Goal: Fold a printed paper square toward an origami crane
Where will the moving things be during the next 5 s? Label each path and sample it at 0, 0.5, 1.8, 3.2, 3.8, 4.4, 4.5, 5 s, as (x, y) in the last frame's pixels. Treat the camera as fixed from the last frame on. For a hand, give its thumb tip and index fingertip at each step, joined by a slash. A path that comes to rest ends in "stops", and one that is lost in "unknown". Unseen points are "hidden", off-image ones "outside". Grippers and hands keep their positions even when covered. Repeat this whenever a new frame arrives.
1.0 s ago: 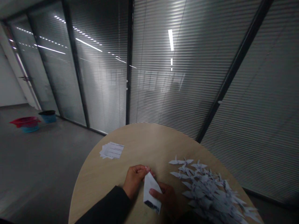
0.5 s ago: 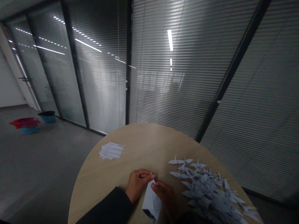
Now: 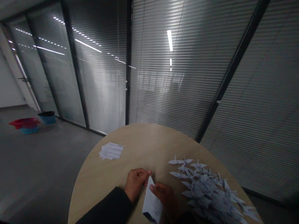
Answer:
folded printed paper square: (152, 202) (153, 201) (151, 202) (155, 199) (151, 199) (150, 197) (149, 197) (148, 193)

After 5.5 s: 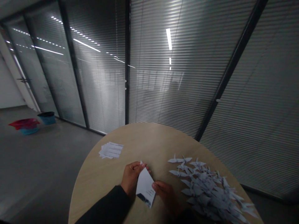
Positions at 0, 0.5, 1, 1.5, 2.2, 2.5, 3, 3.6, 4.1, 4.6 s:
folded printed paper square: (146, 187) (147, 187) (147, 190) (148, 190) (155, 204) (156, 207) (149, 193) (147, 182) (153, 179) (157, 183)
left hand: (148, 164)/(146, 168) (155, 173)/(150, 173) (148, 166)/(146, 171) (145, 162)/(143, 168) (156, 175)/(155, 182) (159, 176)/(155, 183) (147, 164)/(145, 170) (142, 159)/(141, 164) (148, 166)/(145, 163) (152, 178)/(148, 163)
right hand: (152, 183)/(152, 193) (153, 182)/(155, 193) (153, 183)/(156, 194) (154, 185)/(157, 195) (154, 180)/(155, 191) (154, 181)/(156, 194) (153, 183)/(155, 195) (153, 186)/(150, 178) (158, 177)/(157, 170) (165, 172)/(163, 174)

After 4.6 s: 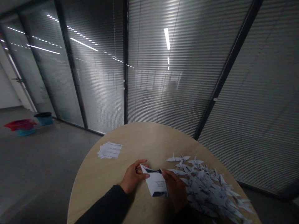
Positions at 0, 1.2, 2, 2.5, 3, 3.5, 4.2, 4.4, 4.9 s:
folded printed paper square: (156, 182) (156, 179) (147, 171) (147, 169) (148, 167) (148, 165) (151, 167) stops
left hand: (150, 176)/(146, 162) (152, 178)/(149, 177) (148, 167)/(147, 169) (144, 163)/(147, 161) (141, 159)/(150, 159) (142, 161)/(151, 160) (143, 164)/(149, 161) (144, 164)/(151, 162) (145, 166)/(150, 164)
right hand: (163, 171)/(161, 173) (160, 176)/(160, 169) (161, 185)/(151, 176) (159, 180)/(154, 181) (160, 179)/(153, 175) (150, 186)/(145, 181) (156, 180)/(153, 181) (159, 178)/(157, 180) (154, 182)/(149, 178)

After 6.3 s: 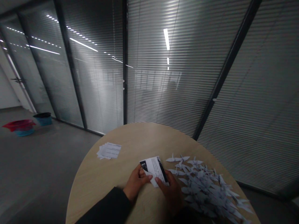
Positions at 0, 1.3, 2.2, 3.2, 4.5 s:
left hand: (154, 176)/(152, 166) (153, 173)/(152, 170) (145, 164)/(147, 165) (143, 161)/(143, 165) (150, 169)/(152, 176)
right hand: (158, 177)/(159, 173) (155, 180)/(154, 178) stops

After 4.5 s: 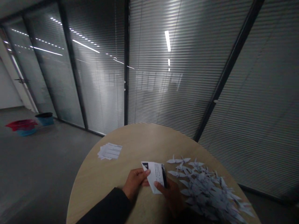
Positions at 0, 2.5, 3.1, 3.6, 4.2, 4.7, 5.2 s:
folded printed paper square: (155, 176) (158, 176) (159, 175) (154, 180) (152, 183) (148, 189) (146, 189)
left hand: (151, 170)/(153, 177) (156, 180)/(151, 188) (154, 177)/(149, 186) (151, 174)/(151, 181) (147, 171)/(151, 178) (143, 168)/(145, 175) unknown

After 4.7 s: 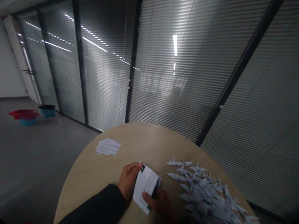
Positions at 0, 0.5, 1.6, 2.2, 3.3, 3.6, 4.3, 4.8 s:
folded printed paper square: (147, 187) (145, 188) (150, 184) (143, 184) (139, 183) (140, 182) (145, 184) (151, 180)
right hand: (143, 192)/(144, 194) (142, 194)/(141, 196) (161, 180)/(158, 172) (155, 188)/(150, 174) (148, 191)/(142, 178) (148, 190)/(143, 175) (150, 182)/(149, 193) (156, 179)/(154, 188)

